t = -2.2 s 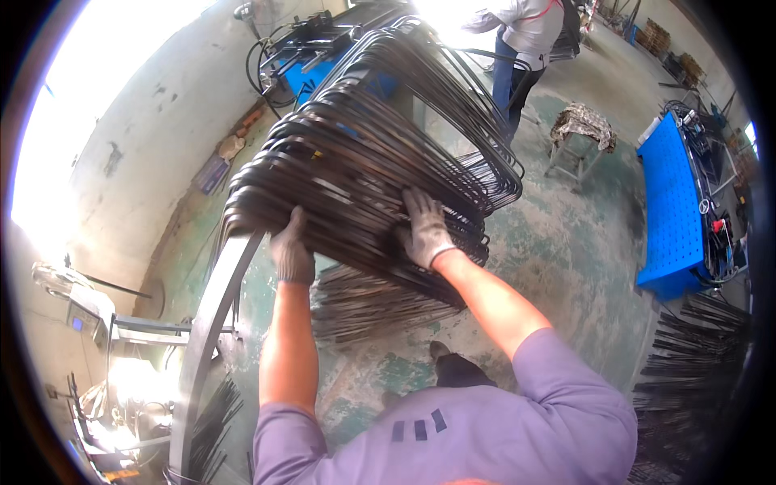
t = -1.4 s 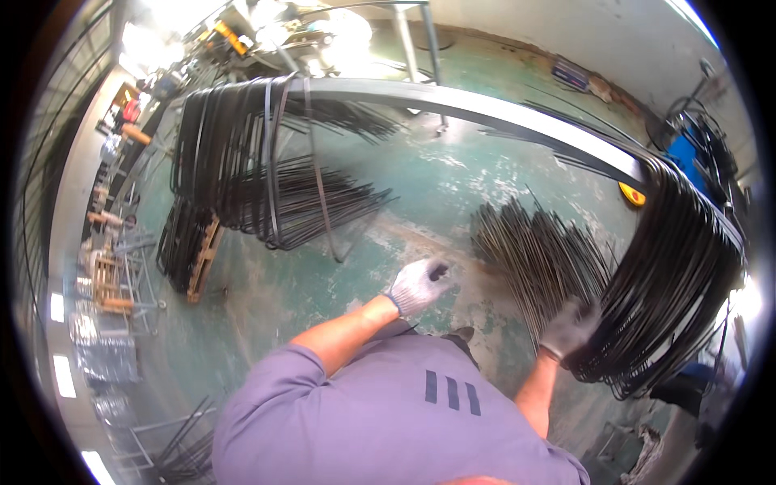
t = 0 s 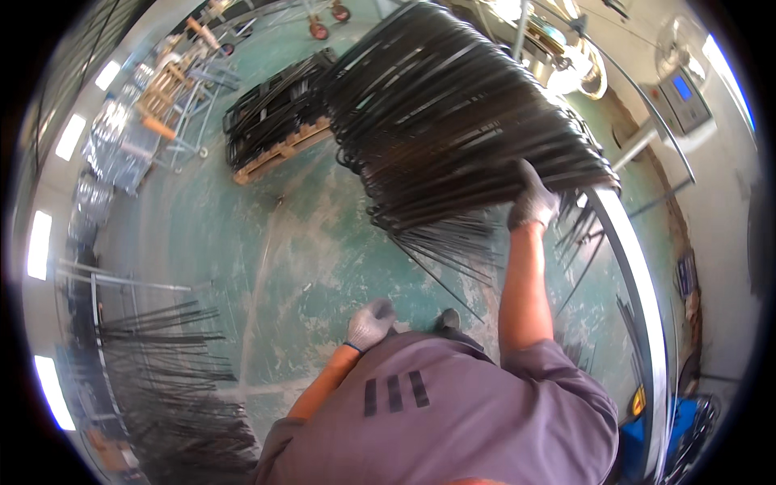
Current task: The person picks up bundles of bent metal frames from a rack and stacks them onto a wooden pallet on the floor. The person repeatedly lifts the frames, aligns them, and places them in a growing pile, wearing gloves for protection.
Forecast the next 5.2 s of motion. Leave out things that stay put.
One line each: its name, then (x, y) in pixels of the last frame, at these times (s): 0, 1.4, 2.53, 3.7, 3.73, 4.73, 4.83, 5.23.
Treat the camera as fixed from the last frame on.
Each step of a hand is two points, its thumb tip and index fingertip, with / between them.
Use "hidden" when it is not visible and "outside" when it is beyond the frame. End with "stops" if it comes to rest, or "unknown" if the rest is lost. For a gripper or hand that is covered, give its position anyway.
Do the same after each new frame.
bundle of bent metal frames: (286, 112) (286, 112) (286, 112) (321, 103) (321, 105) (300, 98) (295, 97) (247, 81)
left hand: (393, 313)/(388, 304) (262, 169)/(262, 169) (285, 84)/(286, 89) (318, 71)/(319, 79) (320, 72)/(321, 78) (307, 50)/(311, 55) (299, 49)/(305, 53) (262, 20)/(265, 24)
right hand: (522, 161)/(535, 160) (258, 13)/(254, 5) (329, 14)/(332, 13) (337, 72)/(350, 75) (336, 72)/(349, 76) (307, 51)/(312, 58) (304, 48)/(305, 56) (269, 21)/(262, 28)

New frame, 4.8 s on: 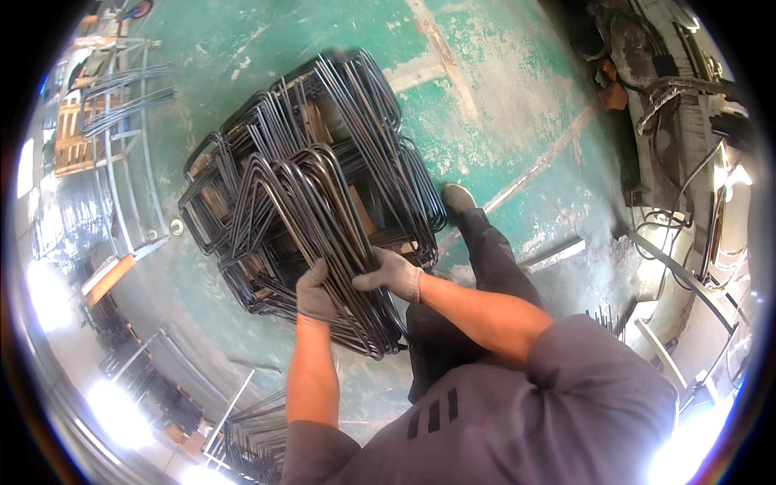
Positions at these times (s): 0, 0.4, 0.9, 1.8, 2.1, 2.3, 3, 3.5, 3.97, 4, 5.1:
bundle of bent metal frames: (323, 240) (221, 310) (95, 379) outside hidden outside (145, 12) (91, 70) (76, 138) (74, 142) (114, 209)
left hand: (326, 259)/(345, 247) (179, 389)/(180, 343) unknown
right hand: (354, 282)/(349, 259) (238, 425)/(218, 397) unknown

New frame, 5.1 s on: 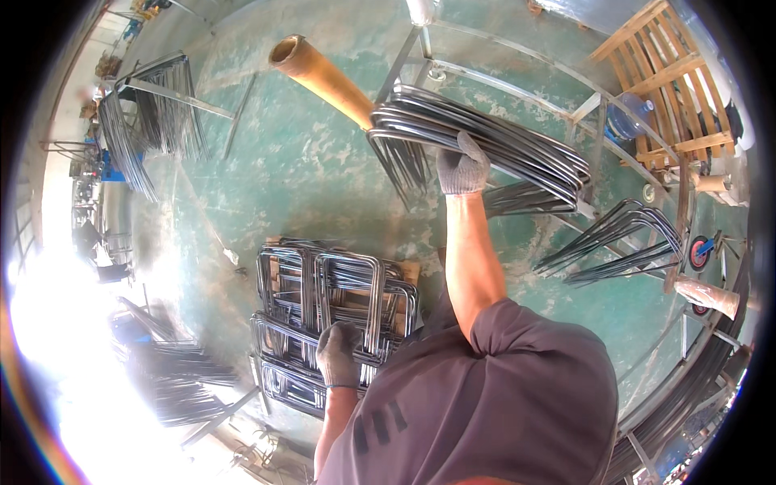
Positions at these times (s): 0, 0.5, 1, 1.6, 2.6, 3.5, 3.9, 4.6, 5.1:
bundle of bent metal frames: (475, 145) (464, 122) (464, 121) (464, 123) (454, 134) stops
left hand: (334, 329)/(342, 323) (347, 318)/(357, 313) (346, 301)/(357, 298) (360, 295)/(371, 296) (418, 363)/(421, 359) (471, 460)/(473, 456) (436, 463)/(439, 457) outside (309, 484)/(311, 482)
right hand: (464, 135)/(472, 115) (453, 103)/(455, 88) (449, 130)/(454, 124) (519, 164)/(562, 164) (557, 303)/(561, 297) (468, 408)/(464, 394) (457, 390)/(461, 380) (341, 452)/(337, 442) (341, 432)/(343, 424)

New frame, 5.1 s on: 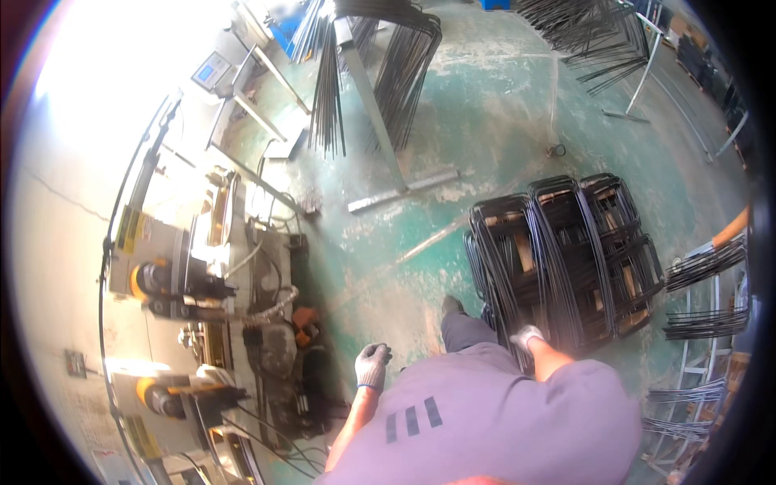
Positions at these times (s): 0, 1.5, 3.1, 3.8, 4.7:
bundle of U-shaped metal frames: hidden (363, 33) (349, 151) (322, 284) (341, 378)
left hand: (383, 345)/(386, 344) (341, 147)/(344, 149) (298, 145)/(311, 131) (274, 233)/(291, 227) (284, 294)/(300, 309)
right hand: (510, 339)/(519, 336) (366, 28)/(361, 17) (334, 147)/(335, 141) (314, 270)/(320, 278) (436, 380)/(431, 385)

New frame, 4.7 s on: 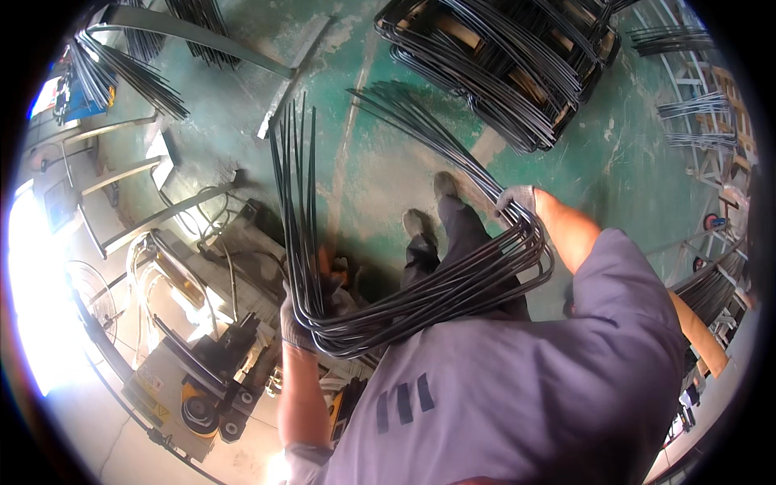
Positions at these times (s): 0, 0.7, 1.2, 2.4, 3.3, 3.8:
bundle of U-shaped metal frames: (424, 291) (431, 289) (428, 290) (577, 226) (604, 109) (589, 109)
left hand: (291, 281)/(320, 274) (305, 273)/(324, 277) (325, 289)/(332, 285) (473, 271)/(467, 252) (547, 144)/(536, 135) (534, 152)/(529, 151)
right hand: (498, 206)/(497, 215) (487, 220)/(488, 222) (482, 217)/(485, 221) (613, 123)/(603, 105) (601, 58)/(588, 47) (580, 69)/(581, 61)

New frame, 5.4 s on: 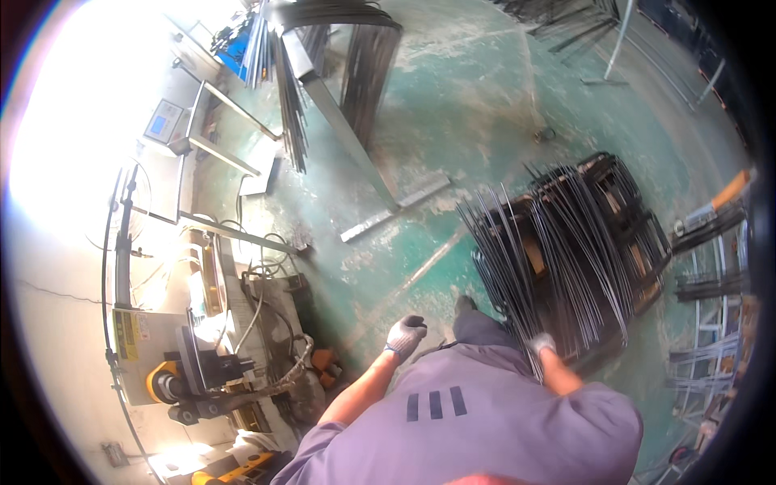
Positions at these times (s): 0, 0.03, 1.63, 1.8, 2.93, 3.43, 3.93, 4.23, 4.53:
bundle of U-shaped metal frames: hidden hidden (318, 41) (320, 43) (332, 65) (346, 159) (344, 226) (367, 272) (387, 355)
left hand: (424, 331)/(422, 320) (417, 322)/(414, 311) (303, 138)/(304, 139) (301, 125)/(305, 127) (295, 127)/(316, 126) (291, 165)/(314, 145) (281, 206)/(290, 193) (292, 237)/(304, 222) (320, 315)/(335, 303)
right hand: (527, 345)/(534, 343) (524, 331)/(530, 328) (317, 45)/(309, 27) (318, 49)/(317, 28) (342, 66)/(335, 56) (344, 154)/(337, 144) (337, 239)/(336, 221) (353, 289)/(355, 265) (386, 364)/(392, 347)

